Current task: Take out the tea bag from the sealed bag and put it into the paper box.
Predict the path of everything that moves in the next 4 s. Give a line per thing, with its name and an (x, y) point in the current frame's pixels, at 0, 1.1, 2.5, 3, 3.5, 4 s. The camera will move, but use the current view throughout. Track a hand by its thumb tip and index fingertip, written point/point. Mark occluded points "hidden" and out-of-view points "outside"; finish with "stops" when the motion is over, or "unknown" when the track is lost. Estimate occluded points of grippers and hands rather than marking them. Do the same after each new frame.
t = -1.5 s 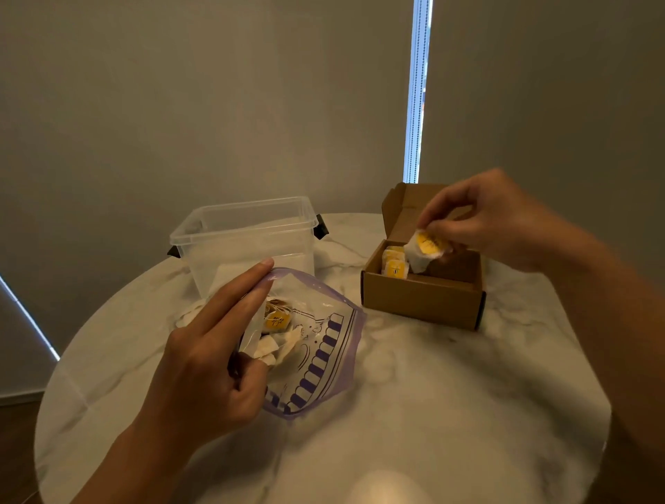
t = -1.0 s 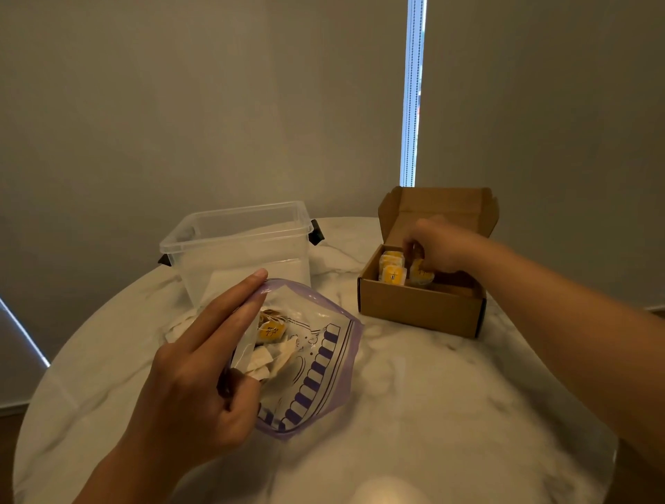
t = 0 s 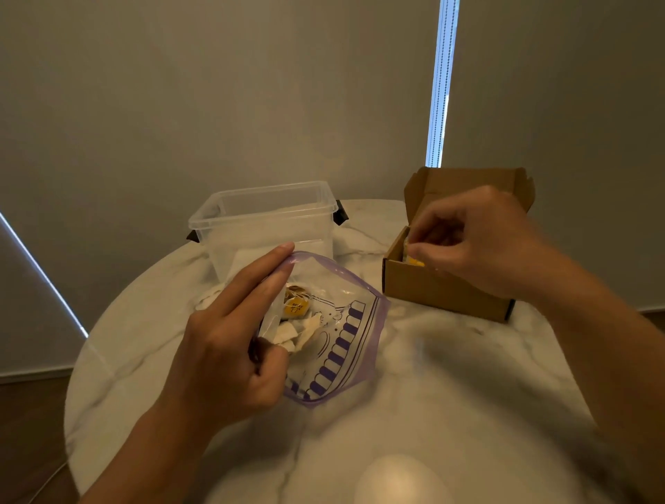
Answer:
clear zip bag with purple trim: (324, 329) (319, 293) (333, 329) (330, 328) (329, 333) (327, 346)
tea bag with yellow tag: hidden (306, 340) (444, 251) (446, 251) stops
left hand: (275, 327)/(296, 257) (286, 330)/(306, 257) (287, 336)/(314, 267) (286, 324)/(304, 256) (301, 302)/(326, 237) (298, 319)/(323, 245)
right hand: (405, 251)/(404, 244) (316, 335)/(306, 331) (446, 245)/(446, 236) (399, 254)/(399, 245) (315, 298)/(309, 283) (311, 296)/(313, 304)

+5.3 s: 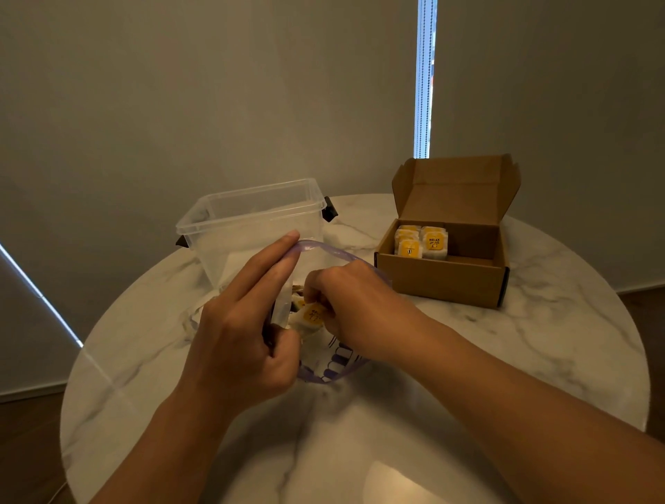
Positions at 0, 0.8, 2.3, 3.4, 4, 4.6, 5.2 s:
clear zip bag with purple trim: (317, 343) (333, 314) (331, 313) (318, 300) (299, 313) (319, 327) (323, 325)
tea bag with yellow tag: (309, 318) (440, 232) hidden (444, 249) (444, 249) hidden hidden
tea bag with yellow tag: hidden hidden hidden (319, 322) (321, 325) (399, 261) (438, 251)
left hand: (285, 316)/(301, 246) (290, 314)/(304, 244) (285, 314)/(304, 244) (302, 321)/(301, 248) (272, 350)/(309, 261) (285, 340)/(302, 262) (286, 335)/(306, 257)
right hand: (322, 307)/(308, 304) (455, 229)/(448, 213) (398, 258)/(399, 251) (327, 312)/(321, 305) (326, 316)/(318, 307) (413, 250)/(401, 238) (434, 243)/(431, 240)

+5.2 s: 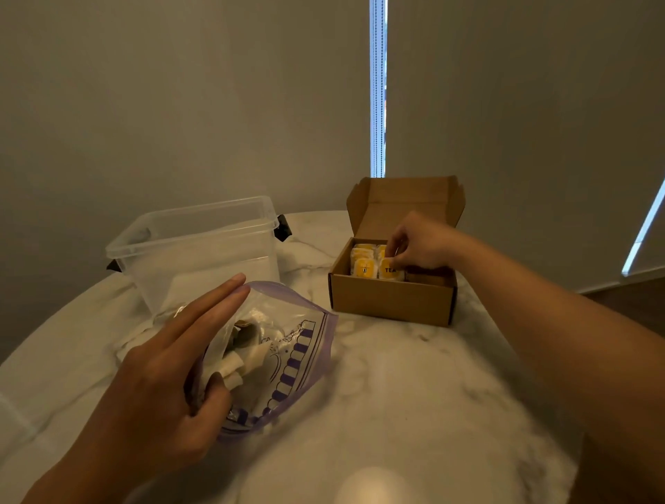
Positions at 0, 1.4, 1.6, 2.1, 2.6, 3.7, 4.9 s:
clear zip bag with purple trim: (267, 358) (240, 378) (238, 377) (254, 382) (264, 360) (256, 358) (247, 327)
tea bag with yellow tag: hidden hidden hidden (242, 362) (388, 229) (420, 261) (412, 265)
left hand: (225, 373)/(248, 285) (209, 376)/(237, 283) (209, 376)/(237, 282) (218, 375)/(236, 282) (220, 376)/(238, 283) (208, 381)/(235, 287) (215, 378)/(238, 281)
right hand: (388, 262)/(385, 259) (262, 362)/(252, 353) (261, 363)/(249, 358) (257, 345)/(244, 332) (400, 220)/(397, 210) (427, 243)/(424, 243) (239, 380)/(218, 360)

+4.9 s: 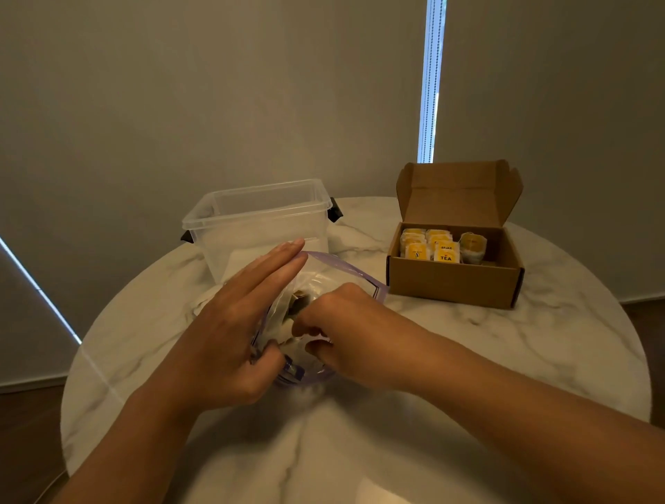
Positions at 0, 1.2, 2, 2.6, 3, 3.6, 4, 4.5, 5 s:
clear zip bag with purple trim: (312, 293) (310, 315) (318, 317) (319, 318) (316, 317) (311, 287) (309, 289) (304, 306) (319, 320)
tea bag with yellow tag: hidden (320, 342) (481, 209) (473, 250) (484, 252) stops
tea bag with yellow tag: hidden hidden hidden hidden hidden hidden hidden (316, 325) (401, 216)
right hand: (300, 342)/(281, 323) (323, 320)/(311, 311) (487, 202)/(487, 196) (481, 234)/(473, 236) (462, 206)/(459, 204) (298, 348)/(285, 346) (294, 352)/(278, 352) (322, 310)/(309, 302) (415, 212)/(409, 202)

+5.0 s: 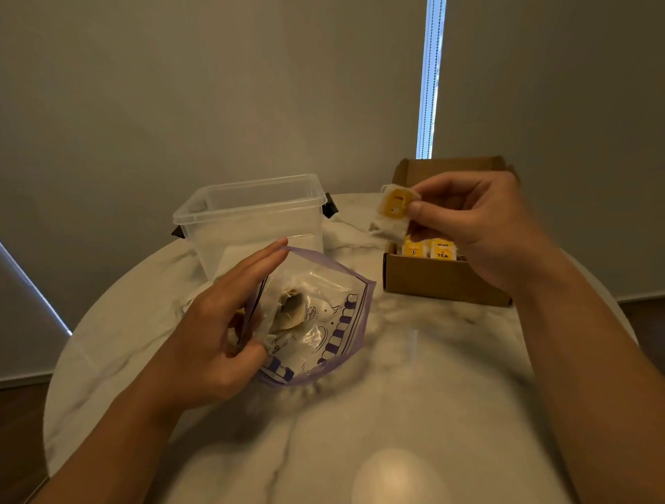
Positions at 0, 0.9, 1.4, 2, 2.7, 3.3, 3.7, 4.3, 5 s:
clear zip bag with purple trim: (310, 317) (312, 317) (311, 315) (304, 280) (294, 305) (318, 308) (320, 308) (318, 308) (316, 304)
tea bag with yellow tag: (395, 211) (411, 244) (412, 247) stops
tea bag with yellow tag: hidden hidden hidden hidden (305, 324) (413, 215) (449, 236) (441, 250) (448, 253)
left hand: (263, 332)/(285, 248) (269, 333)/(291, 248) (267, 330)/(288, 246) (278, 327)/(295, 239) (275, 324)/(289, 237) (277, 324)/(291, 237) (279, 323)/(295, 237) (276, 324)/(292, 236) (276, 319)/(289, 234)
right hand: (409, 207)/(404, 197) (415, 247)/(416, 245) (374, 240)/(370, 232) (301, 313)/(291, 314) (316, 307)/(305, 309) (434, 204)/(425, 191) (459, 222)/(454, 219) (447, 240)/(441, 239) (406, 214)/(403, 203)

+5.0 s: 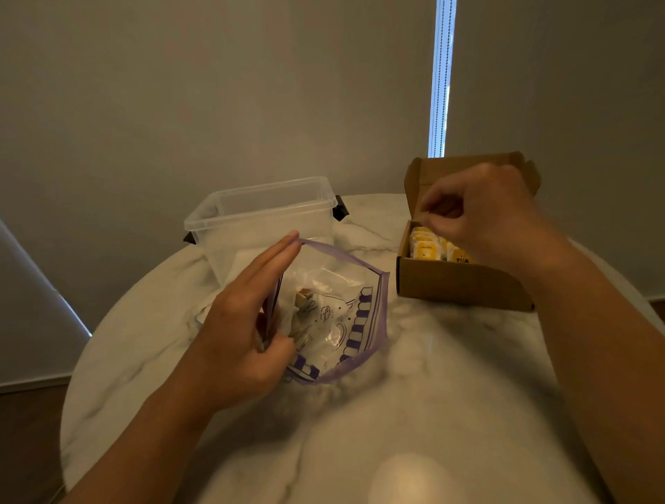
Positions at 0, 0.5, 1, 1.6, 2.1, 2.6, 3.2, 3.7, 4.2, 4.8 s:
clear zip bag with purple trim: (327, 312) (317, 284) (315, 277) (309, 293) (326, 304) (330, 306) (330, 305) (331, 305) (330, 305) (319, 274)
tea bag with yellow tag: hidden hidden hidden (312, 311) (384, 248) (484, 229) (501, 241) (494, 247) (506, 252) (506, 252)
left hand: (286, 328)/(298, 240) (296, 309)/(308, 221) (287, 327)/(313, 235) (289, 317)/(301, 228) stops
right hand: (420, 216)/(416, 205) (318, 311)/(304, 298) (308, 309)/(303, 292) (322, 305)/(316, 298) (408, 239)/(402, 229) (493, 219)/(496, 214) (510, 224)/(504, 220) (504, 233)/(489, 232) (453, 209)/(449, 200) (296, 327)/(291, 306)

